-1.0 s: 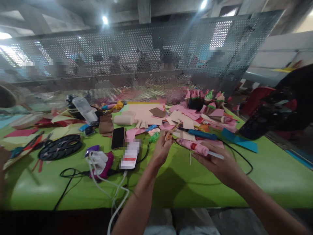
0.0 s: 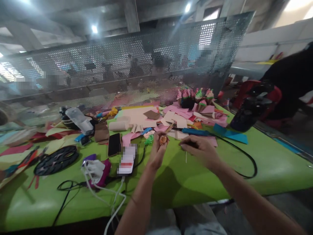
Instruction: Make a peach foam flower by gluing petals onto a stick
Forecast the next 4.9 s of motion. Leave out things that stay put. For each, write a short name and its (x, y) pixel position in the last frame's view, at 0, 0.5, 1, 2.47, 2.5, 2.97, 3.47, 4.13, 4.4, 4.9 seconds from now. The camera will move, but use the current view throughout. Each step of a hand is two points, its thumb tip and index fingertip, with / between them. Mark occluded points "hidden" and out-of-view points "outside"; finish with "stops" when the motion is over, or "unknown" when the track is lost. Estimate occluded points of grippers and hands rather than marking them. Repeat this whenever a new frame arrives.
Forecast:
right hand: (182, 144)/(181, 145) (168, 142)/(168, 146) (167, 142)/(168, 147) (168, 141)/(169, 142) (168, 141)/(169, 143) (167, 141)/(168, 143) (170, 141)/(169, 143) (172, 139)/(170, 142) (174, 138)/(171, 139) (172, 140)/(167, 143)

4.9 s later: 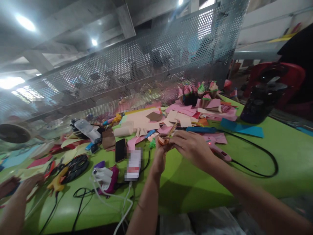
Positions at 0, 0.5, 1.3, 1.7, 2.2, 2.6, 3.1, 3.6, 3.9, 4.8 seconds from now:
peach foam flower: (163, 140) (166, 139) (169, 142) (170, 142) (173, 145) (174, 146) (169, 142) (168, 141) (166, 141) (169, 141)
left hand: (170, 143)/(167, 138) (168, 145)/(169, 139) (169, 146)/(170, 139) (172, 147)/(170, 139) (178, 149)/(172, 139) (179, 150)/(173, 140) (171, 144)/(169, 138) (173, 142)/(171, 139) (172, 141)/(169, 138) (178, 143)/(173, 140)
right hand: (174, 142)/(170, 145) (176, 142)/(173, 146) (179, 143)/(177, 143) (178, 144)/(177, 146) (177, 144)/(179, 148) (180, 145)/(181, 147) (178, 142)/(176, 144) (179, 146)/(175, 147) (177, 145)/(174, 145) (179, 148)/(175, 147)

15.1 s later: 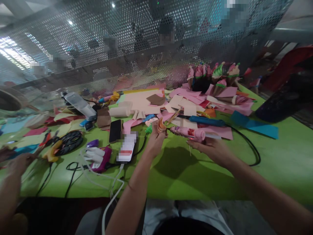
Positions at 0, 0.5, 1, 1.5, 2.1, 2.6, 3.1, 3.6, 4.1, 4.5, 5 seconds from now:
pink hot glue gun: (191, 133) (190, 135) (194, 130) (191, 140) stops
peach foam flower: (161, 126) (160, 126) (157, 125) (163, 127) (166, 126) (169, 127) (169, 127) (167, 129) (168, 130) stops
left hand: (166, 129)/(163, 124) (165, 129)/(162, 122) (165, 129)/(160, 121) (170, 131)/(166, 122) (171, 135)/(169, 126) (174, 136)/(171, 122) (173, 135)/(171, 120) (173, 136)/(171, 122) (173, 137)/(171, 124) (173, 138)/(171, 127) (173, 141)/(173, 128)
right hand: (186, 141)/(183, 140) (185, 143)/(183, 142) (191, 135)/(198, 140) (179, 133)/(176, 136) (173, 131)/(168, 133) (176, 132)/(173, 136) (176, 132)/(175, 137) (177, 131)/(174, 135) (176, 134)/(173, 137) (176, 133)/(171, 136) (176, 134)/(174, 137)

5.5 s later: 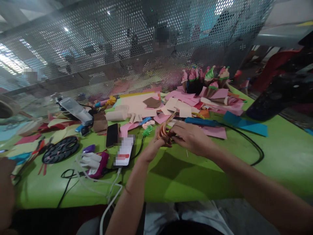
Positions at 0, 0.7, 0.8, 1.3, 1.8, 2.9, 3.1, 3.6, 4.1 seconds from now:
peach foam flower: (164, 134) (162, 132) (162, 133) (160, 130) (157, 128) (159, 128) (160, 126) (158, 128) (157, 129)
left hand: (169, 141)/(169, 129) (169, 142)/(166, 129) (170, 142)/(167, 129) (166, 138)/(163, 127) (165, 134)/(163, 126) (163, 129)/(167, 127) (162, 130)/(165, 128) stops

